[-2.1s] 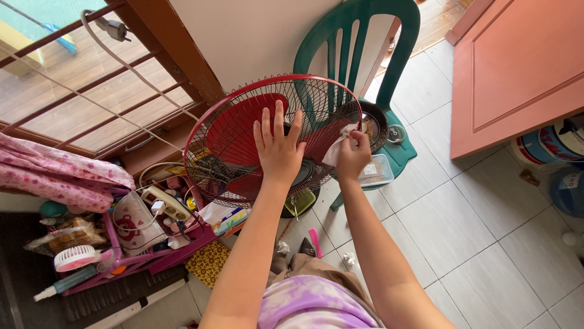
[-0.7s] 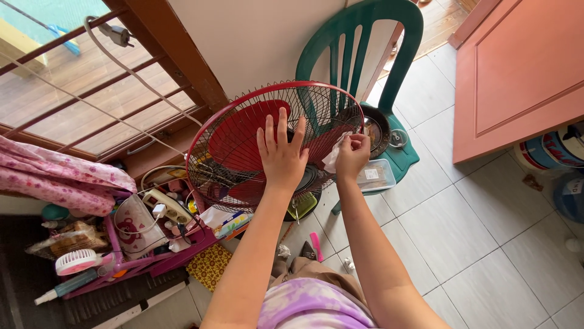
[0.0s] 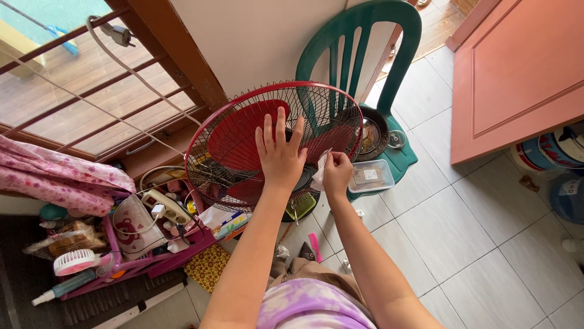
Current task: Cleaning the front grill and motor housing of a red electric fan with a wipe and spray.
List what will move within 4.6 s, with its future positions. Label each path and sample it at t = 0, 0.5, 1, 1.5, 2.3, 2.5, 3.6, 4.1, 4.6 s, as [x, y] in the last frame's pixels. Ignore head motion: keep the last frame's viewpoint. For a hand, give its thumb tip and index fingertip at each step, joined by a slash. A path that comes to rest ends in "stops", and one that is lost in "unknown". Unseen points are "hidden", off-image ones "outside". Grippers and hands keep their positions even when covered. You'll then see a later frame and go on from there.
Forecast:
white wipe: [320, 172] [353, 147] [321, 158] [340, 147] [334, 150] [343, 141] [316, 161] [313, 173] [310, 168]
left hand: [303, 146]/[301, 117] [303, 147]/[300, 118] [301, 147]/[298, 117] [301, 146]/[298, 117] [304, 145]/[297, 115] [304, 145]/[296, 116] [301, 141]/[292, 108] [305, 143]/[297, 112] [305, 144]/[297, 112]
right hand: [330, 151]/[329, 154] [377, 131]/[374, 134] [334, 137]/[335, 146] [346, 142]/[351, 139] [343, 142]/[344, 144] [350, 134]/[354, 136] [325, 155]/[327, 156] [320, 168]/[323, 166] [316, 161]/[320, 160]

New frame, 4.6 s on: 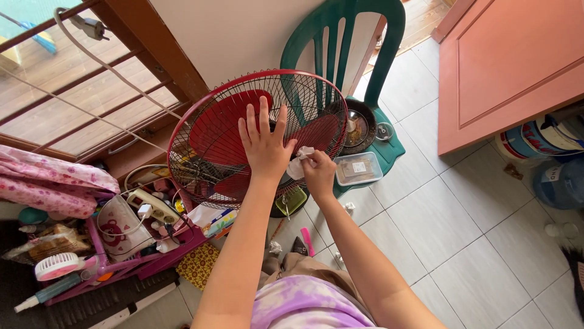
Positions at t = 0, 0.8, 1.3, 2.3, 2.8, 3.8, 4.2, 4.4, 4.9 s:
white wipe: [299, 163] [297, 156] [281, 160] [223, 142] [246, 174] [232, 175] [252, 185] [242, 176] [236, 184]
left hand: [293, 138]/[283, 105] [292, 143]/[283, 110] [272, 173]/[271, 146] [224, 177]/[206, 157] [216, 183]/[208, 160] [210, 191]/[202, 161] [202, 189]/[197, 162] [202, 191]/[198, 162] [208, 190]/[204, 165]
right hand: [305, 155]/[309, 154] [298, 154]/[302, 152] [286, 154]/[288, 147] [231, 143]/[232, 135] [247, 169]/[253, 171] [238, 174]/[238, 170] [256, 184]/[259, 178] [247, 173]/[251, 167] [241, 187]/[243, 183]

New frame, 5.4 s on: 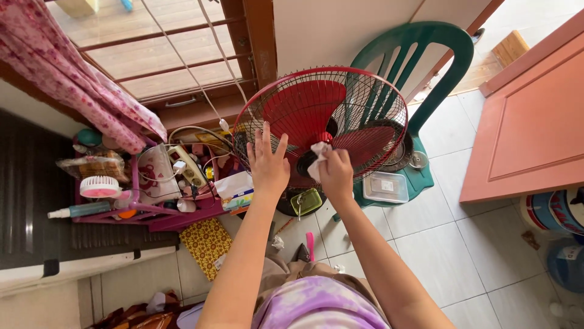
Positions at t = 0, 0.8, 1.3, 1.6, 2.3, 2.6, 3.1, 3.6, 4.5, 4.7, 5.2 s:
white wipe: [318, 159] [329, 133] [296, 112] [308, 141] [292, 131] [295, 139] [309, 134] [326, 89] [343, 89] [338, 120] [357, 99]
left hand: [284, 160]/[285, 135] [280, 162]/[282, 135] [278, 153]/[283, 133] [274, 153]/[281, 132] [272, 151]/[279, 131] [273, 153]/[280, 130] [275, 154]/[281, 130] [280, 139]/[279, 110] [327, 89]/[322, 52] [330, 91]/[330, 54] [336, 93]/[326, 66]
right hand: [321, 163]/[322, 156] [335, 131]/[337, 124] [296, 123]/[296, 109] [306, 146]/[307, 137] [293, 135]/[295, 128] [294, 139]/[296, 129] [307, 133]/[312, 122] [333, 91]/[339, 88] [346, 88]/[350, 89] [339, 119]/[343, 121] [361, 95]/[364, 103]

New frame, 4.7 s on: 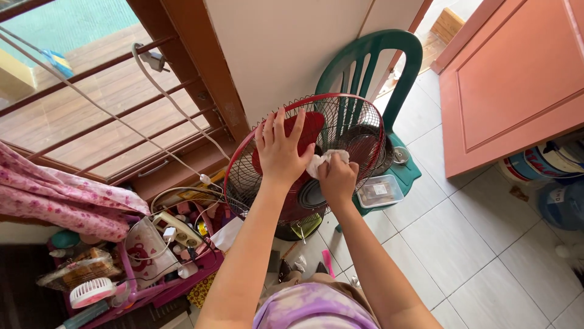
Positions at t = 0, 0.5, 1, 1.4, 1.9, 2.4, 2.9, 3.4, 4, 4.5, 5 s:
white wipe: [325, 162] [338, 139] [357, 127] [336, 175] [338, 168] [355, 150] [335, 152] [359, 91] [331, 96] [283, 115] [275, 129]
left hand: [311, 142]/[301, 110] [318, 143]/[300, 121] [320, 141]/[300, 120] [318, 140]/[301, 119] [323, 145]/[306, 122] [322, 159]/[309, 135] [316, 158]/[299, 134] [311, 148]/[277, 129] [305, 150]/[271, 129] [303, 156]/[264, 136] [290, 169]/[236, 155]
right hand: [326, 160]/[331, 161] [341, 135]/[346, 141] [358, 125]/[362, 135] [338, 171]/[344, 174] [337, 166]/[343, 165] [359, 145]/[369, 153] [344, 128]/[348, 138] [357, 98]/[360, 87] [334, 101]/[330, 94] [284, 122]/[284, 107] [280, 132]/[281, 108]

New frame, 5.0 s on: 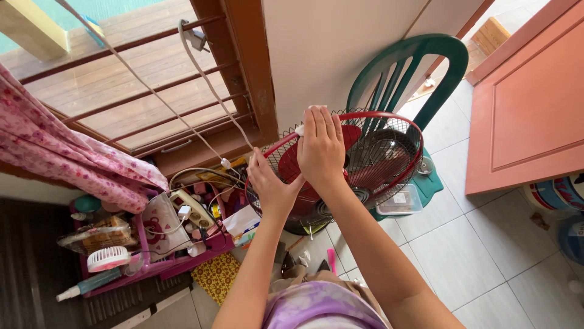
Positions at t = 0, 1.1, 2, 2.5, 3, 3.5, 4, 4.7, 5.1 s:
white wipe: [300, 130] [269, 154] [258, 170] [255, 177] [257, 214] [309, 128] [336, 179] [339, 148] [345, 185]
left hand: [308, 171]/[256, 149] [289, 208]/[247, 177] [278, 205]/[256, 182] [281, 218]/[252, 186] [253, 210]/[254, 187] [300, 160]/[290, 135] [304, 170]/[284, 144] [314, 159]/[300, 130] [313, 159]/[300, 132]
right hand: [305, 133]/[310, 109] [266, 176]/[265, 158] [256, 195]/[255, 175] [256, 200]/[252, 182] [258, 214]/[254, 203] [308, 152]/[303, 133] [338, 198]/[331, 182] [339, 167]/[334, 146] [346, 202]/[342, 186]

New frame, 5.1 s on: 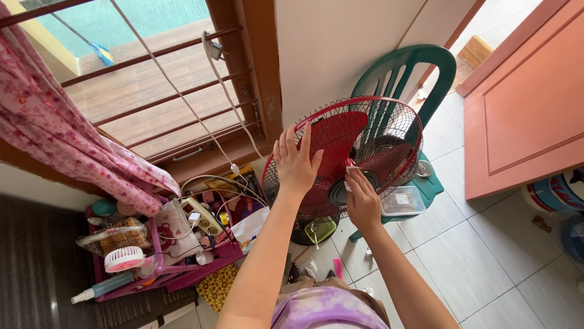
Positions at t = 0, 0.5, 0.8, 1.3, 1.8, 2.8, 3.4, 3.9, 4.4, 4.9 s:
white wipe: [350, 174] [341, 203] [335, 211] [330, 223] [314, 254] [203, 301] outside outside outside outside
blue spray bottle with white nozzle: [105, 287] [105, 287] [105, 287] [105, 287] [105, 287] [105, 287] [105, 287] [105, 287] [92, 322] [98, 326]
left hand: [320, 150]/[307, 124] [317, 182]/[313, 157] [315, 213]/[317, 187] [316, 235]/[309, 219] [311, 260]/[300, 248] [201, 305]/[194, 307] outside outside outside outside
right hand: [352, 190]/[348, 175] [352, 194]/[343, 195] [346, 202]/[335, 199] [339, 228]/[329, 213] [315, 251]/[309, 245] [205, 293]/[207, 290] outside outside outside outside

